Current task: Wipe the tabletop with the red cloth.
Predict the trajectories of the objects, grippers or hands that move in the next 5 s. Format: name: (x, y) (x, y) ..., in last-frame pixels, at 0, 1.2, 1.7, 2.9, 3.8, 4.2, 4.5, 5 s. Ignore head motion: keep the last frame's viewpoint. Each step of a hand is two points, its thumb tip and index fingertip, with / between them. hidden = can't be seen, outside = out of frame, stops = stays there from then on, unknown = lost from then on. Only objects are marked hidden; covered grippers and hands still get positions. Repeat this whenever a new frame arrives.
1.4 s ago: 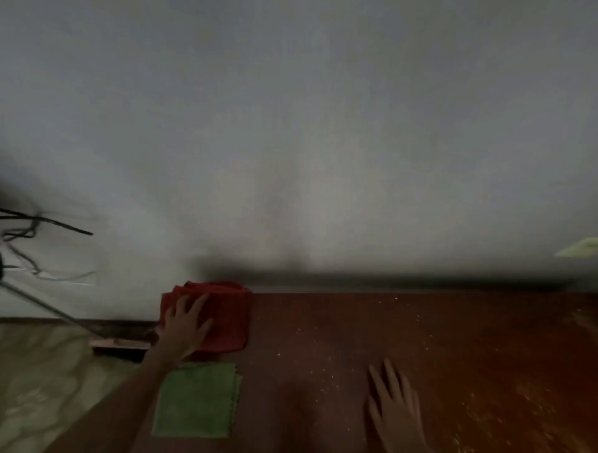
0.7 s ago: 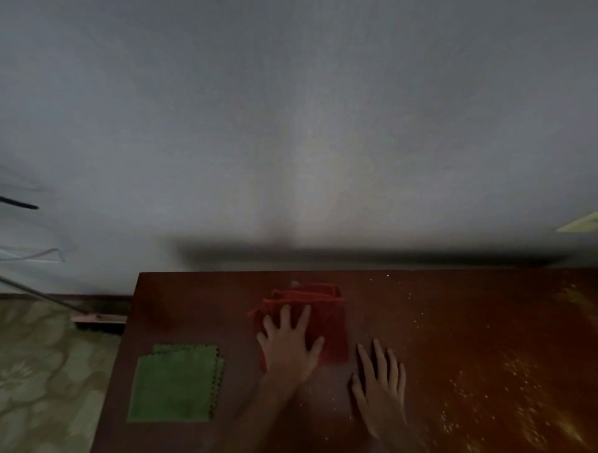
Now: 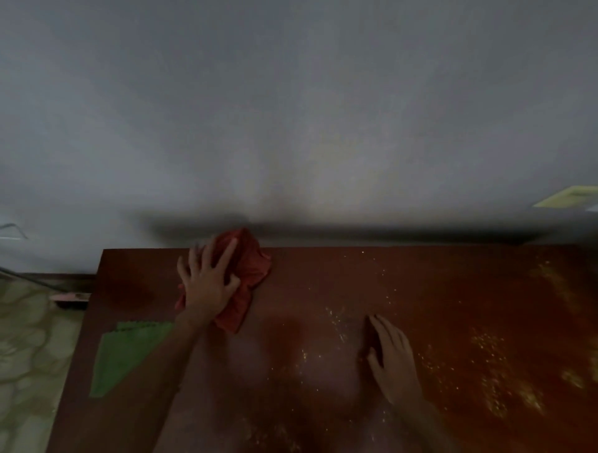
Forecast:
red cloth: (227, 276) (316, 339) (302, 270) (332, 392) (338, 324) (378, 281) (485, 349) (379, 347)
left hand: (238, 279)/(234, 247) (342, 350)/(318, 317) (335, 276)/(315, 247) (361, 382)/(329, 365) (358, 323)/(330, 302) (402, 286)/(385, 257) (523, 379)/(505, 337) (398, 353)/(374, 321)
right hand: (372, 350)/(372, 316) (420, 340)/(420, 317) (423, 339)/(422, 316) (515, 328)/(512, 307) (521, 328)/(513, 307) (523, 329)/(516, 308) (526, 328)/(527, 308) (546, 341)/(540, 319)

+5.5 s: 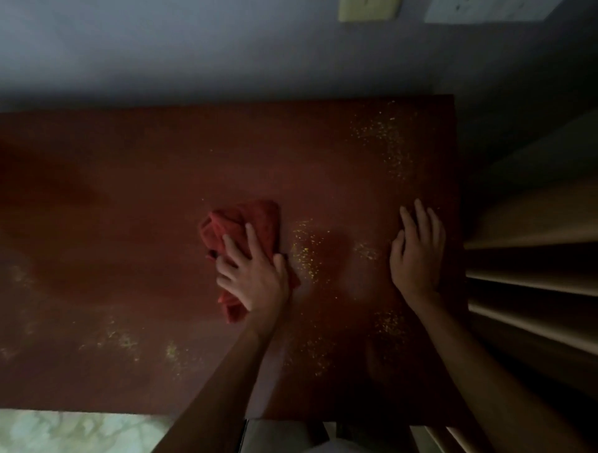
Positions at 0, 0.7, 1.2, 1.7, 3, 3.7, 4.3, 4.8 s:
red cloth: (245, 254) (217, 242) (275, 196) (338, 220) (458, 288) (225, 135) (440, 162) (299, 158)
left hand: (280, 259)/(249, 232) (242, 247)/(213, 221) (305, 210)/(289, 172) (356, 240)/(360, 196) (492, 337)/(491, 302) (246, 132)/(215, 113) (465, 185)/(477, 148) (328, 162)/(306, 133)
right hand: (403, 233)/(407, 209) (409, 236)/(411, 210) (423, 241)/(419, 213) (442, 264)/(444, 236) (535, 271)/(534, 253) (457, 220)/(461, 216) (463, 225)/(464, 217) (470, 224)/(466, 216)

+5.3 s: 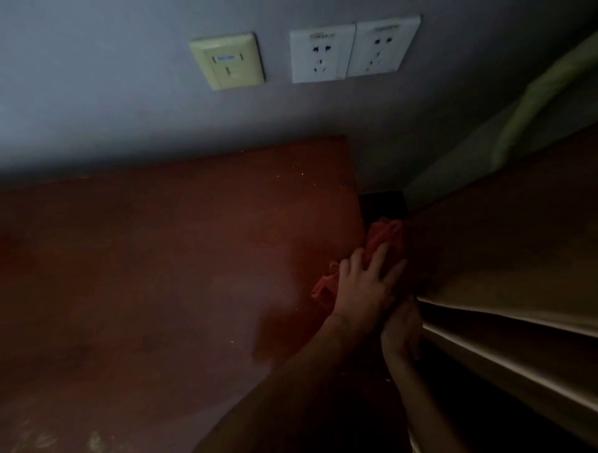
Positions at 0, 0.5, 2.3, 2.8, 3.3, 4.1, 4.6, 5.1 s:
red cloth: (368, 265) (192, 190) (242, 212) (288, 241) (338, 273) (211, 293) (223, 280) (285, 390)
left hand: (388, 299)/(394, 266) (219, 188)/(190, 165) (266, 212)/(242, 182) unknown
right hand: (401, 301)/(396, 298) (382, 267)/(382, 259) (407, 321)/(395, 315) unknown

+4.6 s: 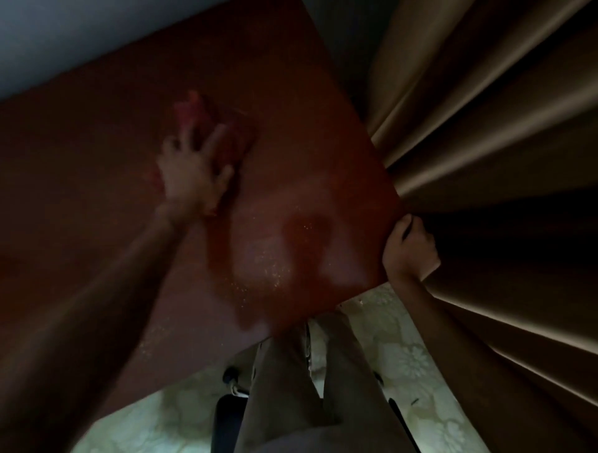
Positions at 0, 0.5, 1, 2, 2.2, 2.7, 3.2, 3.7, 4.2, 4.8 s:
red cloth: (204, 147) (296, 234) (322, 218) (335, 263) (333, 233) (111, 320) (144, 342) (101, 372) outside (50, 341)
left hand: (230, 170)/(221, 129) (310, 254)/(314, 218) (357, 230)/(338, 187) (373, 284)/(351, 249) (364, 242)/(344, 207) (128, 302)/(84, 297) (183, 331)/(141, 312) (138, 371)/(93, 348) (9, 412)/outside (93, 342)/(56, 311)
right hand: (412, 218)/(408, 225) (413, 224)/(409, 225) (414, 222)/(407, 224) (373, 216)/(371, 193) (384, 203)/(388, 181) (302, 254)/(293, 228) (252, 286)/(241, 257) (197, 294)/(188, 266) (143, 305)/(131, 278) (143, 298)/(139, 267)

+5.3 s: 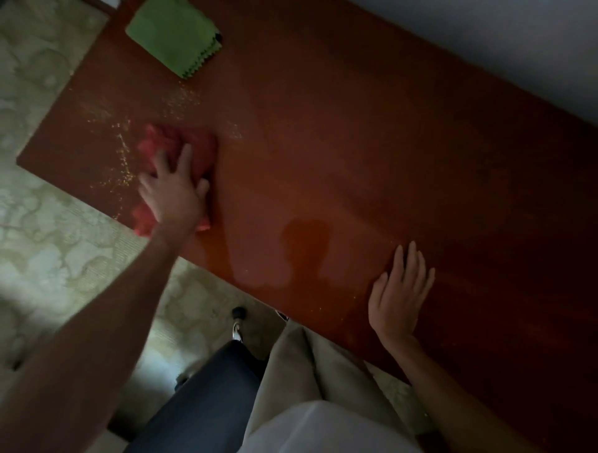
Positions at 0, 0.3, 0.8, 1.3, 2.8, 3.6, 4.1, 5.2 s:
red cloth: (176, 176) (345, 258) (180, 205) (160, 173) (240, 145) (271, 128) (111, 17) (65, 104)
green cloth: (174, 36) (174, 36) (174, 36) (174, 36) (254, 3) (347, 86) (318, 104) (248, 30)
left hand: (203, 179)/(186, 144) (368, 301)/(371, 254) (201, 225)/(193, 187) (192, 196)/(179, 154) (273, 166)/(280, 132) (289, 164)/(302, 131) (132, 23)/outside (99, 122)/(81, 82)
right hand: (390, 272)/(404, 250) (393, 278)/(404, 255) (394, 273)/(405, 252) (329, 212)/(343, 193) (245, 25)/(261, 20) (343, 96)/(369, 72) (315, 103)/(337, 90) (223, 60)/(259, 32)

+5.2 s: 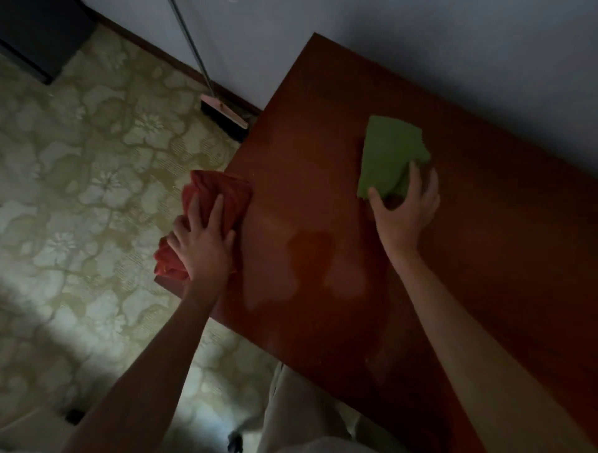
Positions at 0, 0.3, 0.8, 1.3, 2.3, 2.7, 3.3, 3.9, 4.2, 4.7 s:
red cloth: (206, 222) (336, 290) (262, 286) (239, 274) (238, 273) (292, 295) (122, 266) (282, 251) (388, 376) (349, 247)
green cloth: (392, 156) (415, 210) (404, 197) (387, 174) (306, 132) stops
left hand: (233, 236)/(220, 200) (357, 333)/(369, 298) (282, 314)/(285, 279) (263, 297)/(259, 264) (266, 294)/(260, 260) (316, 337)/(323, 292) (135, 265)/(123, 237) (314, 272)/(310, 234) (403, 431)/(419, 411) (374, 267)/(377, 230)
right hand: (372, 190)/(412, 165) (412, 289)/(427, 268) (403, 228)/(420, 202) (394, 184)/(399, 175) (288, 152)/(288, 127) (397, 312)/(410, 290) (405, 325)/(415, 302) (463, 379)/(475, 356) outside/(504, 448) outside

